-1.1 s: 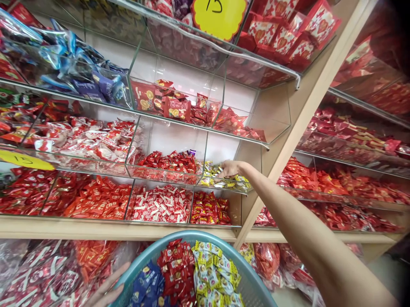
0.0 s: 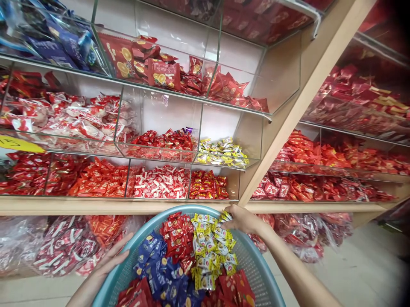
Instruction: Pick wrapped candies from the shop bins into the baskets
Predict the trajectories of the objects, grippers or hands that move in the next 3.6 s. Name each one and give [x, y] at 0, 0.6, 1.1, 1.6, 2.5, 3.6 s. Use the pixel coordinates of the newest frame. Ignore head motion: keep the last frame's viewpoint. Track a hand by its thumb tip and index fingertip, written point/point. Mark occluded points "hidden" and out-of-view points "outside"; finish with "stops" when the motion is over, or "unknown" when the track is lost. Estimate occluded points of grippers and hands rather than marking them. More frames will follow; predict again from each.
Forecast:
teal plastic basket of candies: [189, 269] [187, 268] [187, 269] [187, 269] [188, 270] [189, 259]
handful of yellow wrapped candies: [225, 217] [207, 213] [205, 218] [207, 212] [209, 214] hidden
right hand: [222, 226]/[229, 222] [201, 225]/[205, 213] [201, 231]/[207, 222] [204, 219]/[208, 214] [210, 217]/[214, 212] [201, 198]/[201, 197]

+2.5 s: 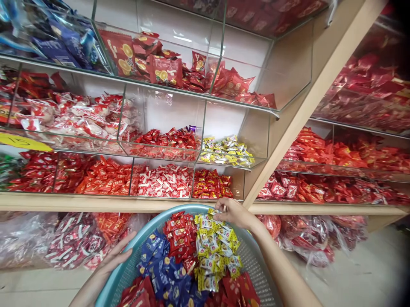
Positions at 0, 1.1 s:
teal plastic basket of candies: [190, 269] [192, 258]
right hand: [213, 217]/[217, 211] [203, 198]/[203, 196]

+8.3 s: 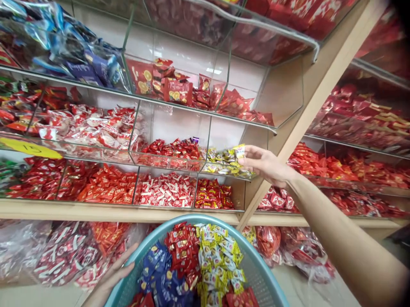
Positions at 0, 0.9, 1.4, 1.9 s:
teal plastic basket of candies: [195, 275] [194, 306] outside [196, 305]
handful of yellow wrapped candies: [239, 153] [232, 286] [212, 295] [205, 299]
left hand: [130, 259]/[137, 252] [140, 267]/[136, 247] stops
right hand: [239, 164]/[234, 153] [246, 303]/[226, 274] outside/[206, 290] outside/[207, 291]

